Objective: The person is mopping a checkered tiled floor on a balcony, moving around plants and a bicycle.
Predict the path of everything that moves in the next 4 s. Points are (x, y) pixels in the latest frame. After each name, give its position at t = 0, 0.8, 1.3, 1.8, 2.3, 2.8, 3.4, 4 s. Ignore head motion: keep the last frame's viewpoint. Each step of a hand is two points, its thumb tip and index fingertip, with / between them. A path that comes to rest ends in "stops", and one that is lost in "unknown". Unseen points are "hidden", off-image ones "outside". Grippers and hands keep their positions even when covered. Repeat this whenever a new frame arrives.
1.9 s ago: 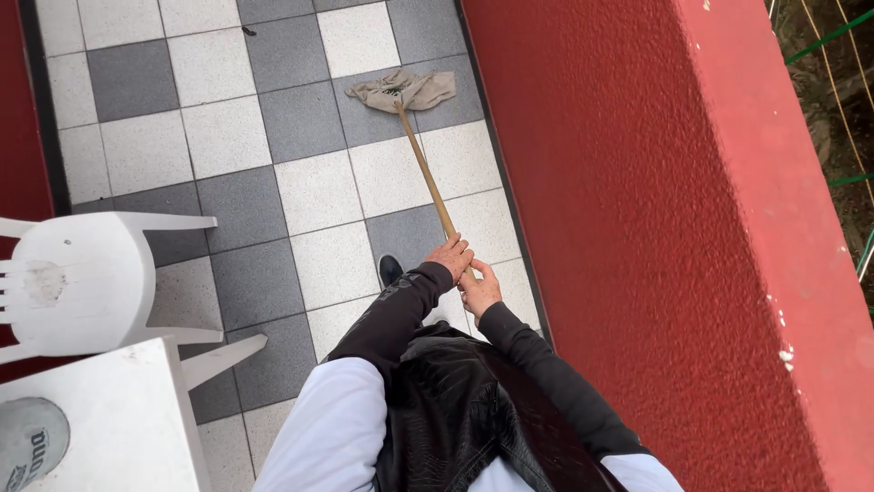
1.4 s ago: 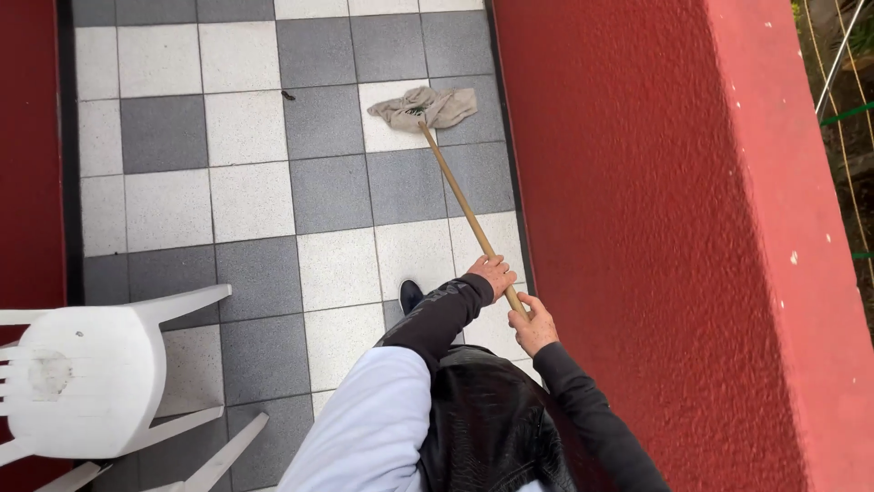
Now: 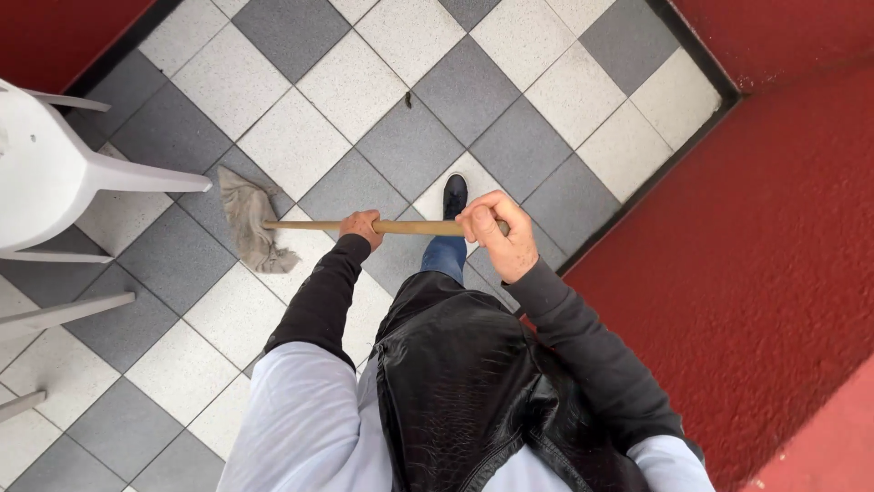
wooden-handled mop with gray rag: (325, 225) outside outside outside outside outside outside outside
left hand: (385, 231)/(376, 229) outside outside outside outside outside outside outside
right hand: (482, 203)/(467, 213) outside outside outside outside outside unknown

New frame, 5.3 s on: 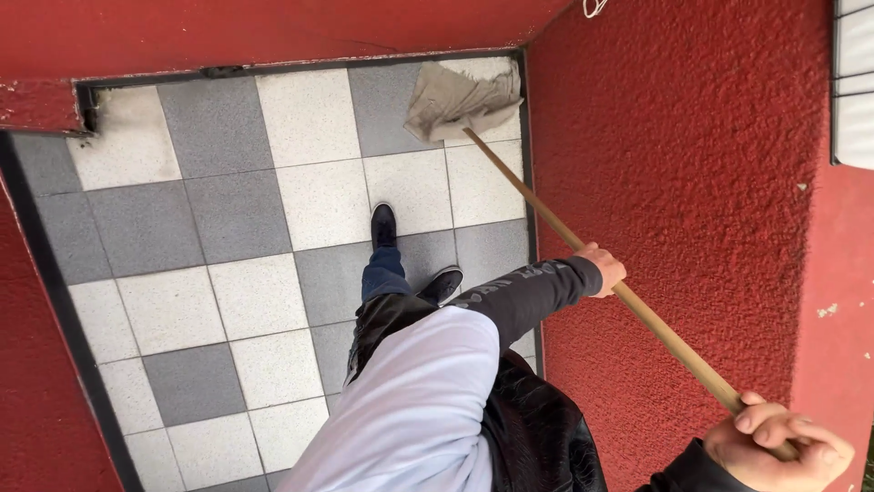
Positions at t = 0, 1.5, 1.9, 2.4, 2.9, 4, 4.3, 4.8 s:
wooden-handled mop with gray rag: (546, 215) (463, 210) (623, 259) (405, 284) (161, 379) (586, 327) (572, 339) outside
left hand: (614, 291)/(611, 283) (524, 232)/(520, 228) (680, 305)/(674, 301) (480, 283)/(483, 279) (253, 333)/(243, 337) (558, 340)/(567, 328) (545, 349)/(546, 343) outside
right hand: (830, 447)/(794, 431) (734, 273)/(715, 296) outside (633, 352)/(627, 373) (242, 412)/(234, 408) outside outside outside

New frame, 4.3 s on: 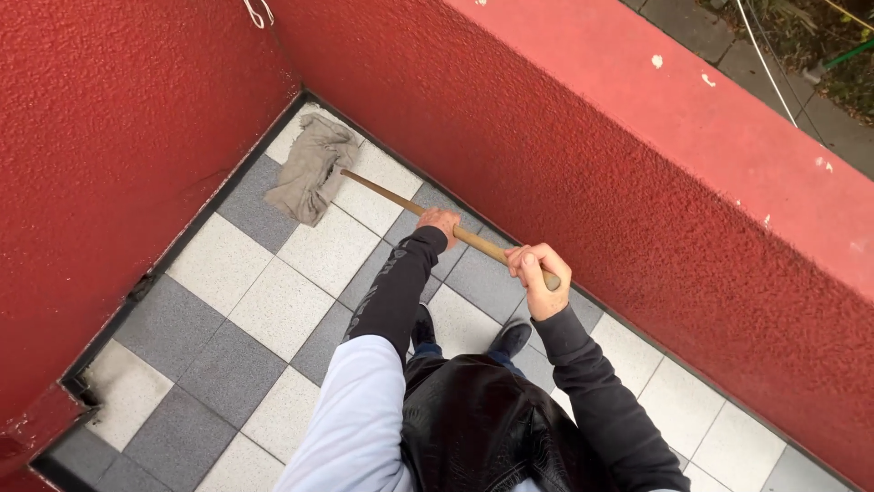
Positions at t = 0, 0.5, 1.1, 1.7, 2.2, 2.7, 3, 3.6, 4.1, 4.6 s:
wooden-handled mop with gray rag: (400, 201) (565, 338) (649, 414) (503, 281) (375, 157) (471, 115) (494, 104) (529, 101) (515, 110) (425, 173)
left hand: (455, 238)/(452, 233) (632, 389)/(625, 379) outside (568, 341)/(559, 335) (418, 187)/(407, 193) (484, 167)/(470, 166) (501, 169)/(489, 169) (522, 144)/(500, 152) (515, 156)/(502, 161) (493, 177)/(478, 183)
right hand: (527, 251)/(514, 268) outside outside (735, 404)/(717, 408) (476, 176)/(468, 185) (577, 92)/(585, 112) (616, 55)/(611, 75) outside/(609, 17) outside/(586, 14) (584, 140)/(579, 154)

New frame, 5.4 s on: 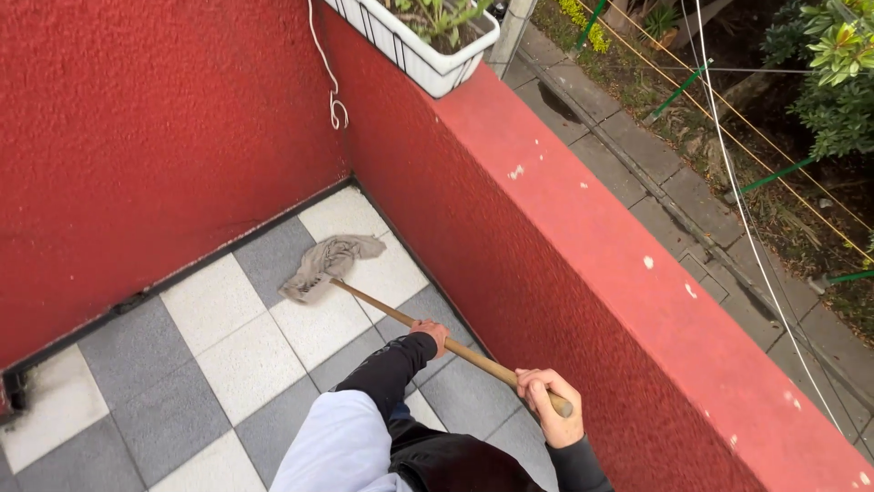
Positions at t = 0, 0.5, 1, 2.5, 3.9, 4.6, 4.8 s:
wooden-handled mop with gray rag: (393, 313) (557, 489) outside outside outside outside outside
left hand: (448, 349)/(443, 346) outside outside outside outside outside outside
right hand: (533, 382)/(521, 393) outside outside outside outside outside outside

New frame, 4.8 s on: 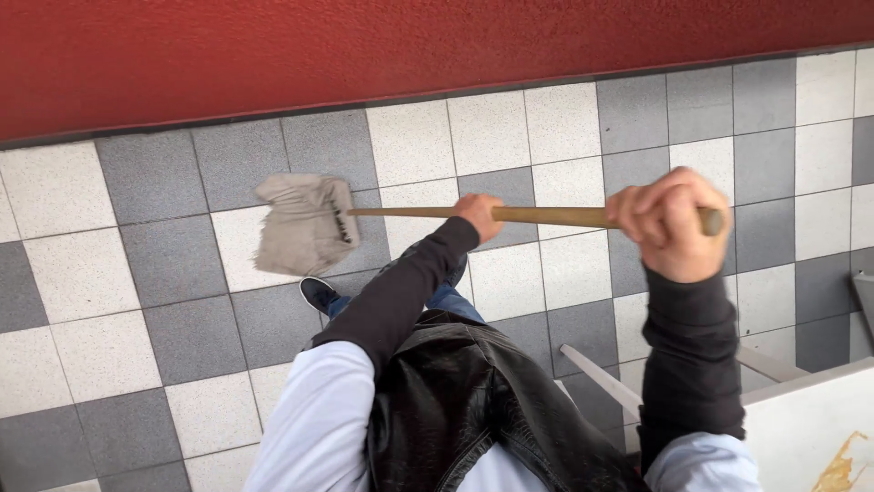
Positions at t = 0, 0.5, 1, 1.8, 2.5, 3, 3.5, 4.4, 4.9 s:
wooden-handled mop with gray rag: (426, 212) (531, 194) (287, 305) (239, 341) (466, 157) (346, 194) (293, 206) (572, 176) (435, 193)
left hand: (499, 219)/(501, 217) (615, 200)/(605, 207) (366, 252)/(367, 250) (316, 256)/(315, 272) (555, 151)/(526, 167) (421, 205)/(411, 211) (351, 202)/(346, 208) (588, 175)/(571, 186) (453, 189)/(446, 193)
right hand: (656, 185)/(639, 215) (873, 172)/(853, 220) (410, 206)/(407, 237) (298, 255)/(317, 280) (694, 107)/(681, 173) (534, 166)/(512, 204) (420, 159)/(410, 184) outside/(827, 201) (616, 159)/(601, 183)

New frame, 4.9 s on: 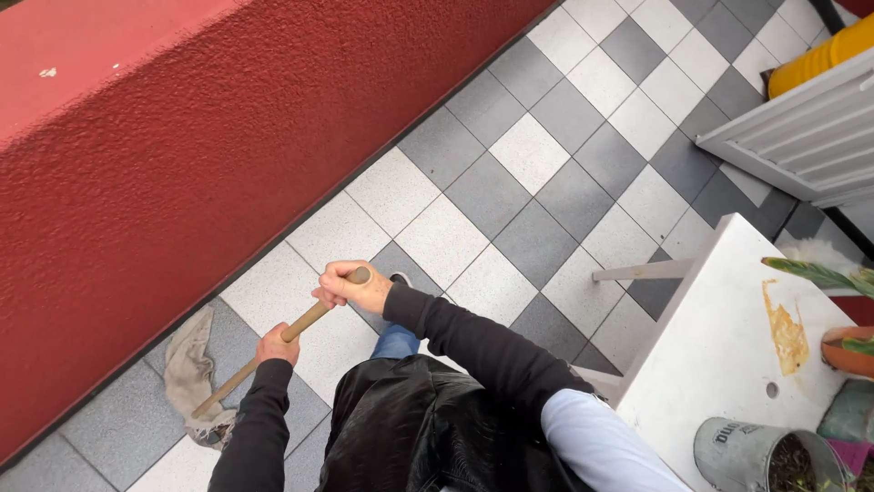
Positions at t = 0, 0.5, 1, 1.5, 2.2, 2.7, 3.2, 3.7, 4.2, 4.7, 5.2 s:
wooden-handled mop with gray rag: (240, 376) (365, 209) (438, 91) (421, 165) (630, 32) (624, 34) (462, 217) (490, 221) (656, 93) (565, 198) (469, 429)
left hand: (298, 332)/(296, 338) (431, 190)/(430, 207) (492, 109)/(474, 123) (464, 177)/(460, 187) (633, 58)/(624, 74) (629, 56)/(617, 66) (481, 223)/(473, 226) (496, 223)/(489, 225) (689, 73)/(678, 91) (608, 165)/(604, 169) (468, 342)/(456, 349)
right hand: (320, 276)/(329, 298) (498, 84)/(512, 116) (492, 33)/(515, 52) (557, 38)/(564, 64) outside outside (564, 115)/(567, 131) (599, 115)/(600, 130) outside (771, 33)/(759, 53) (531, 325)/(519, 332)

